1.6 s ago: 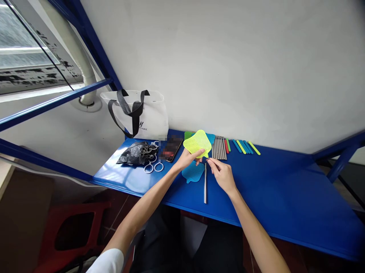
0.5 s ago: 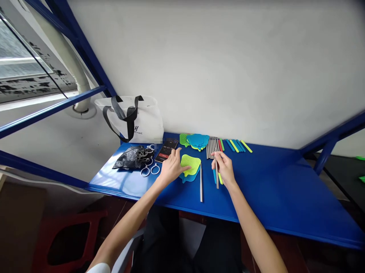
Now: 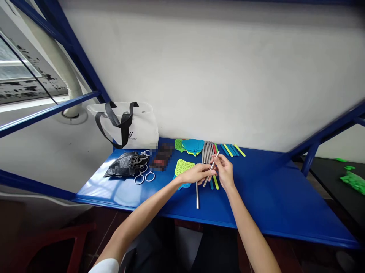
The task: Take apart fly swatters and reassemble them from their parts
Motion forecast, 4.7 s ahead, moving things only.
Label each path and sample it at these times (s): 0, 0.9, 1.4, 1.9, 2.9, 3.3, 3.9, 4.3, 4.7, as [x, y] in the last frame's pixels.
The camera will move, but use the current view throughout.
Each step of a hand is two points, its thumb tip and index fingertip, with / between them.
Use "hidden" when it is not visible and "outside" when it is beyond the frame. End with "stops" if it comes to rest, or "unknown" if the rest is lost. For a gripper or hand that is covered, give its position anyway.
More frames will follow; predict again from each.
telescopic metal rod: [211, 168] [178, 150] [179, 151] [180, 151] [188, 154] [197, 161] [216, 170] [217, 170] [217, 167]
telescopic metal rod: [197, 193] [197, 193] [197, 193] [197, 193] [197, 193] [197, 193] [197, 190] [196, 187] [193, 163]
yellow handle grip: [216, 182] [205, 165] [202, 167] [203, 167] [203, 166] [208, 181] [223, 196] stops
blue handle grip: [212, 183] [212, 183] [212, 183] [212, 183] [212, 183] [212, 183] [212, 183] [212, 183] [206, 174]
left hand: [217, 171]/[213, 176] [176, 140]/[181, 148] [174, 142]/[181, 149] [178, 144]/[183, 151] [192, 148]/[195, 155] [199, 154]/[201, 157] [202, 174]/[194, 180] [201, 172]/[196, 179] [192, 149]/[191, 156]
right hand: [215, 156]/[212, 157] [205, 167]/[207, 169] [199, 168]/[199, 166] [199, 167]/[200, 165] [199, 166]/[200, 164] [201, 166]/[205, 172] [219, 178]/[223, 186] [219, 172]/[222, 180] [209, 173]/[213, 178]

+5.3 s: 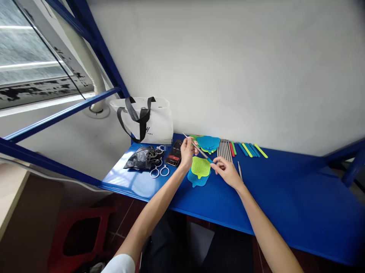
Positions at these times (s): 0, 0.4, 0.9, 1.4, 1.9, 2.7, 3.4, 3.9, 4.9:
yellow swatter head: [200, 167] [200, 167] [200, 167] [200, 167] [200, 167] [203, 169] [205, 168] [211, 165] [205, 162]
telescopic metal rod: [197, 148] [196, 146] [199, 148] [211, 153] [233, 170] [235, 172] [240, 172] stops
blue handle grip: [213, 163] [213, 162] [215, 162] [221, 165] [237, 189] [240, 198] [248, 205] stops
left hand: [191, 136]/[192, 140] [188, 136]/[190, 142] [196, 140]/[195, 144] [213, 150]/[214, 156] [204, 166]/[199, 158] [206, 171]/[202, 162] [208, 164]/[207, 156] [206, 160]/[204, 157] [212, 159]/[209, 150]
right hand: [210, 164]/[212, 164] [212, 163]/[214, 164] [213, 163]/[214, 162] [212, 162]/[213, 163] [231, 170]/[235, 176] [232, 167]/[237, 175] [241, 161]/[243, 168] [246, 161]/[247, 168] [237, 164]/[242, 173]

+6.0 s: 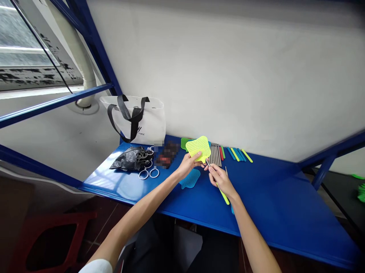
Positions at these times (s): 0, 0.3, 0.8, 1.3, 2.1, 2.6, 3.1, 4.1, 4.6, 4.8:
yellow swatter head: [198, 148] [197, 146] [196, 146] [196, 146] [206, 148] [223, 144] [235, 162] stops
blue swatter head: [190, 178] [190, 178] [190, 178] [190, 178] [190, 178] [190, 178] [189, 176] [192, 151] [185, 142] [185, 144]
telescopic metal rod: [212, 171] [211, 171] [211, 169] [210, 168] [215, 174] [230, 172] [237, 185] [235, 183] stops
telescopic metal rod: [226, 172] [226, 172] [226, 172] [226, 172] [226, 172] [226, 172] [226, 172] [222, 173] [198, 163] [198, 165]
yellow handle grip: [224, 196] [224, 196] [223, 196] [225, 198] [225, 197] [237, 197] [240, 208] [238, 205] stops
blue handle grip: [233, 209] [233, 209] [233, 209] [233, 209] [233, 209] [233, 209] [233, 209] [229, 205] [208, 187] [213, 192]
left hand: [203, 152]/[206, 154] [200, 150]/[204, 151] [201, 150]/[205, 152] [203, 153]/[207, 156] [204, 154]/[206, 158] [206, 158]/[206, 162] [190, 181]/[191, 166] [195, 150]/[195, 148] [187, 140]/[187, 143] [187, 141]/[187, 144]
right hand: [209, 167]/[205, 171] [208, 168]/[205, 171] [207, 168]/[204, 171] [207, 169]/[204, 169] [211, 166]/[209, 172] [226, 161]/[225, 170] [235, 175]/[240, 184] [224, 179]/[229, 186] [199, 165]/[196, 169] [198, 167]/[198, 175]

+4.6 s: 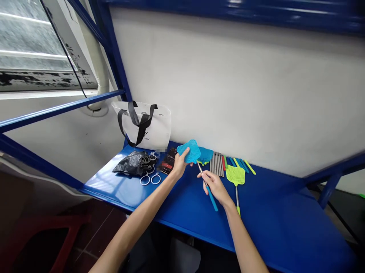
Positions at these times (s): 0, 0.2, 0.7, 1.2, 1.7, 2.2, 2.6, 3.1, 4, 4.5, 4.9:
blue swatter head: [189, 151] [189, 153] [191, 154] [193, 155] [208, 153] [228, 171] [227, 172] [227, 172] [231, 173] [220, 161] [189, 150]
telescopic metal rod: [202, 174] [202, 175] [204, 176] [204, 177] [212, 177] [228, 195] [228, 193] [228, 193] [233, 195] [227, 185] [205, 166]
blue handle grip: [212, 199] [217, 205] [221, 209] [219, 209] [215, 204] [228, 223] [228, 218] [228, 218] [235, 221] [236, 217] [229, 203]
left hand: [190, 149]/[190, 152] [190, 149]/[189, 152] [192, 151]/[191, 155] [195, 154]/[194, 159] [198, 157]/[197, 159] [201, 162]/[202, 166] [196, 168]/[199, 171] [196, 168]/[200, 172] [198, 168]/[200, 172] [206, 166]/[208, 169] [198, 156]/[201, 158]
right hand: [201, 175]/[198, 179] [201, 177]/[200, 186] [202, 177]/[201, 185] [202, 176]/[201, 184] [209, 174]/[210, 184] [228, 189]/[228, 197] [244, 177]/[242, 183] [242, 178]/[241, 186] [231, 184]/[232, 188] [222, 175]/[223, 182] [207, 168]/[206, 166]

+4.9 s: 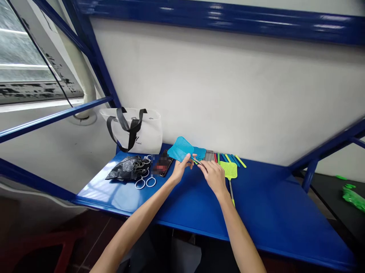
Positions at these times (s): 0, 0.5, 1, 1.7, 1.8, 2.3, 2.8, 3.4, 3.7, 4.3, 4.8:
blue swatter head: [181, 149] [157, 144] [154, 141] [163, 142] [166, 143] [162, 144] [168, 145] [178, 148] [179, 151] [135, 152] [121, 164]
telescopic metal rod: [198, 163] [187, 156] [187, 159] [190, 159] [192, 160] [189, 159] [192, 161] [194, 163] [196, 165] [188, 179] [190, 205]
blue handle grip: [221, 195] [213, 181] [206, 169] [207, 170] [208, 171] [207, 168] [205, 171] [203, 172] hidden hidden hidden
left hand: [191, 154]/[194, 156] [163, 145]/[170, 149] [166, 145]/[173, 149] [173, 144]/[178, 149] [175, 145]/[180, 150] [172, 146]/[177, 150] [178, 148]/[182, 152] [190, 154]/[194, 159] [193, 157]/[197, 162] [150, 155]/[158, 161] [128, 173]/[145, 173]
right hand: [200, 164]/[199, 163] [208, 165]/[205, 166] [203, 168]/[200, 164] [202, 168]/[201, 166] [200, 168]/[200, 167] [202, 168]/[201, 166] [199, 169]/[197, 166] [198, 168]/[195, 166] [200, 167]/[198, 169] [217, 191]/[216, 194] [237, 230]/[233, 224]

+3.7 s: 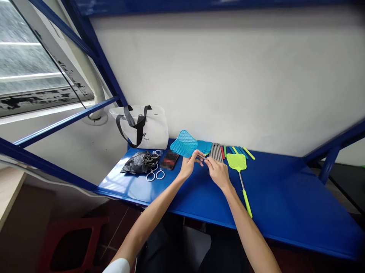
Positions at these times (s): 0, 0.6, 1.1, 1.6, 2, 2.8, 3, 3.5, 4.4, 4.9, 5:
blue swatter head: [184, 144] [143, 147] [131, 157] [136, 166] [138, 169] [127, 171] [135, 175] [131, 181] [134, 174] [153, 182] [166, 189]
telescopic metal rod: [201, 157] [194, 169] [198, 190] [198, 213] [196, 214] [190, 214] [192, 215] [181, 211] [176, 205] [182, 212] [188, 216]
left hand: [198, 150]/[202, 155] [156, 149]/[164, 154] [137, 165]/[153, 165] [138, 178]/[156, 176] [138, 183]/[156, 180] [134, 190]/[154, 190] [142, 194]/[160, 196] [144, 196]/[160, 199] [139, 180]/[156, 177] [162, 192]/[176, 184] [171, 197]/[186, 188]
right hand: [206, 160]/[204, 162] [224, 182]/[223, 185] [244, 219]/[241, 213] [243, 240]/[239, 231] [240, 242]/[235, 235] [237, 242]/[232, 234] [230, 236]/[225, 228] [210, 228]/[207, 226] [200, 225]/[199, 227] [195, 226]/[195, 225] [195, 225]/[195, 224]

